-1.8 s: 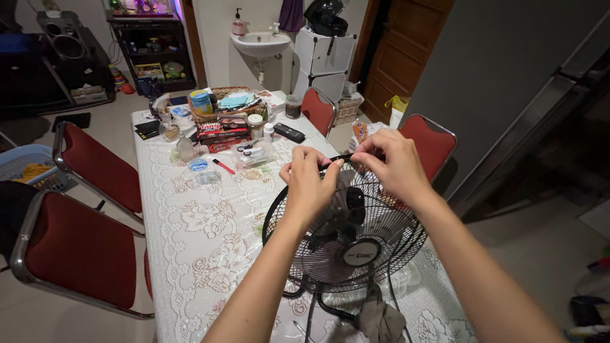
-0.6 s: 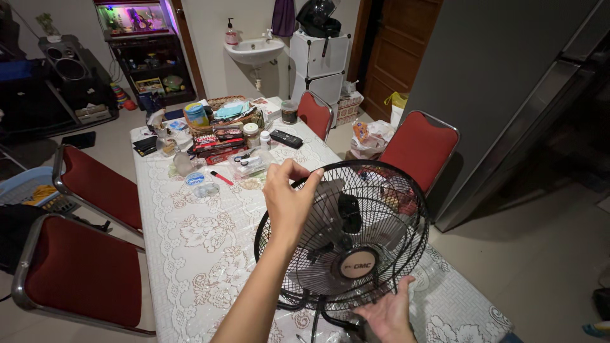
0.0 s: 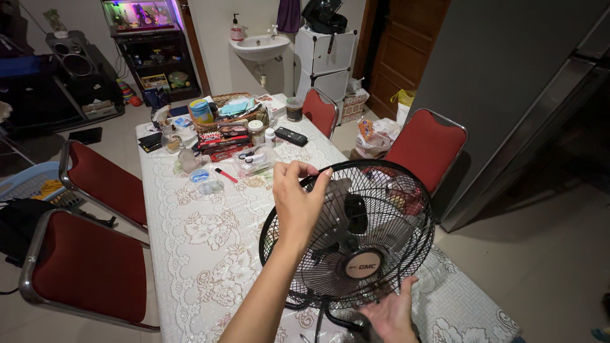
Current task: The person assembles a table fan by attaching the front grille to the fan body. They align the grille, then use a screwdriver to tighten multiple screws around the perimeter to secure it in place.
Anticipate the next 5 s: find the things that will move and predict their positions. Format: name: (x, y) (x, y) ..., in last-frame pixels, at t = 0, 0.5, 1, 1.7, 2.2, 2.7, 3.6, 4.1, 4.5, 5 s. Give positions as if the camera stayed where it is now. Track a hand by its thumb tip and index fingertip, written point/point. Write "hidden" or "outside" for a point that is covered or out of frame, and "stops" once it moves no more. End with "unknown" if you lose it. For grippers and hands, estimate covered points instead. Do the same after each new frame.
screwdriver with green and black handle: (308, 340) (308, 340) (308, 340) (308, 340) (308, 340) (308, 340) (373, 258) (410, 211) (395, 211) (390, 209)
left hand: (327, 172)/(312, 175) (330, 169)/(312, 172) (334, 171)/(327, 168) stops
right hand: (417, 275)/(379, 286) (419, 272)/(377, 277) (419, 272)/(378, 282) (420, 268)/(400, 282) (414, 270)/(393, 287) (415, 274)/(389, 285) outside (411, 236)/(426, 219) (395, 235)/(409, 220) (391, 234)/(403, 222)

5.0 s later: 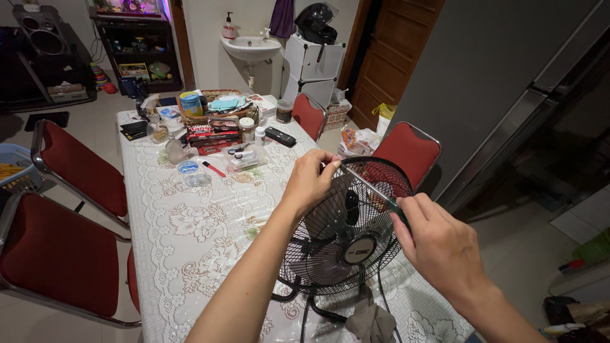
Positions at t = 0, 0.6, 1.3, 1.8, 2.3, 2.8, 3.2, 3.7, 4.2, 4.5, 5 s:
screwdriver with green and black handle: (387, 200) (389, 200) (383, 202) (384, 203) (391, 205) (396, 203) (410, 205) (410, 205) (411, 201) (423, 206) (441, 201)
right hand: (392, 217)/(403, 207) (393, 216)/(404, 209) (387, 217)/(398, 212) (386, 215)/(399, 202) (391, 213)/(392, 213) (392, 219)/(397, 214) (395, 218)/(400, 208) (388, 218)/(390, 220) (387, 214)/(399, 210) (391, 212)/(402, 211) (410, 200)/(411, 207)

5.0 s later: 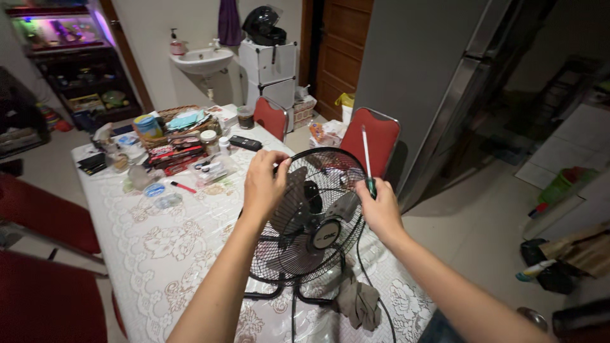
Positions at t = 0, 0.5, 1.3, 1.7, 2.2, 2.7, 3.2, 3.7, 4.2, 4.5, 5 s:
screwdriver with green and black handle: (369, 177) (297, 310) outside outside (337, 283) (402, 189) (384, 163) (372, 159) stops
left hand: (287, 161)/(284, 160) (283, 168)/(281, 161) (286, 186)/(279, 165) (284, 186)/(278, 165) (318, 185)/(310, 158) (344, 165)/(334, 146) (351, 162)/(350, 160) (345, 165)/(348, 162) (347, 163)/(348, 162) (347, 163)/(348, 163) (353, 164)/(351, 159)
right hand: (357, 182)/(361, 188) (298, 323)/(302, 318) outside outside (319, 301)/(320, 297) (385, 195)/(379, 192) (369, 171)/(366, 170) (358, 168)/(357, 166) stops

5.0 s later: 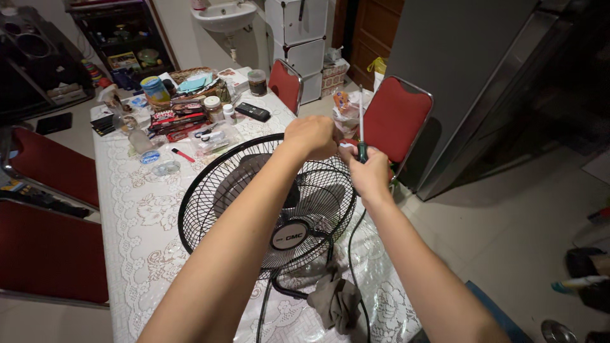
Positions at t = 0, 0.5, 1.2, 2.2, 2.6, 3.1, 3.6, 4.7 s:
left hand: (336, 148)/(337, 141) (331, 146)/(334, 141) (330, 144)/(330, 140) (342, 148)/(336, 142) (346, 152)/(340, 143) (340, 146)/(341, 143) (349, 155)/(337, 145) (337, 141)/(335, 140)

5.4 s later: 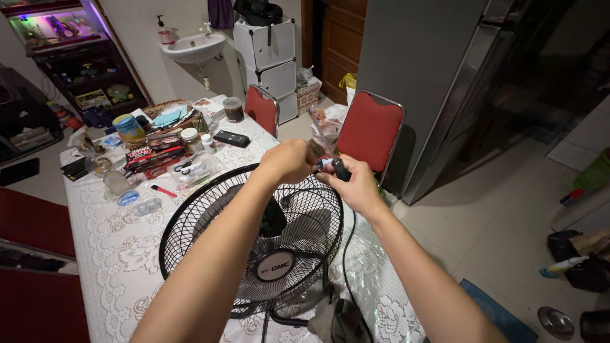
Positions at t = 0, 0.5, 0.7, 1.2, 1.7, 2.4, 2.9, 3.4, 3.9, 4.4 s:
screwdriver with green and black handle: (335, 161) (338, 168) (340, 164) (340, 165) (341, 165) (354, 181) (340, 197) (341, 198) (356, 211) (357, 206)
right hand: (319, 176)/(327, 175) (320, 178)/(326, 180) (322, 178)/(326, 178) (328, 176)/(328, 177) (323, 174)/(323, 175) (340, 188)/(344, 179) (359, 225)/(347, 200) (357, 226)/(346, 200) (363, 230)/(343, 196) (361, 219)/(364, 196)

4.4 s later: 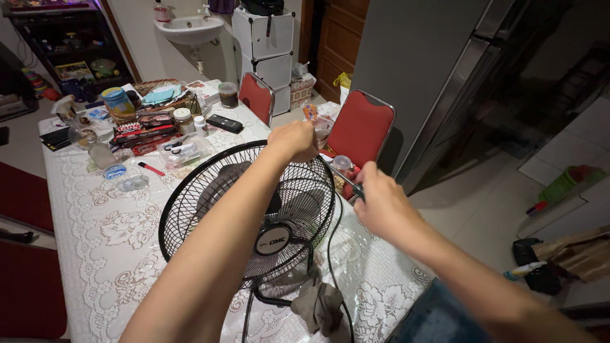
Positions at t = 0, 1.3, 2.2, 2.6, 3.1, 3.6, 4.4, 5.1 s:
screwdriver with green and black handle: (355, 187) (360, 175) (348, 175) (353, 182) (344, 173) (349, 180) (352, 179) (356, 184)
right hand: (357, 198)/(361, 178) (377, 191)/(378, 177) (364, 190)/(365, 184) (360, 191)/(360, 184) (360, 196)/(354, 178) (353, 186)/(352, 186) (360, 189)/(355, 179) (352, 177)/(345, 189)

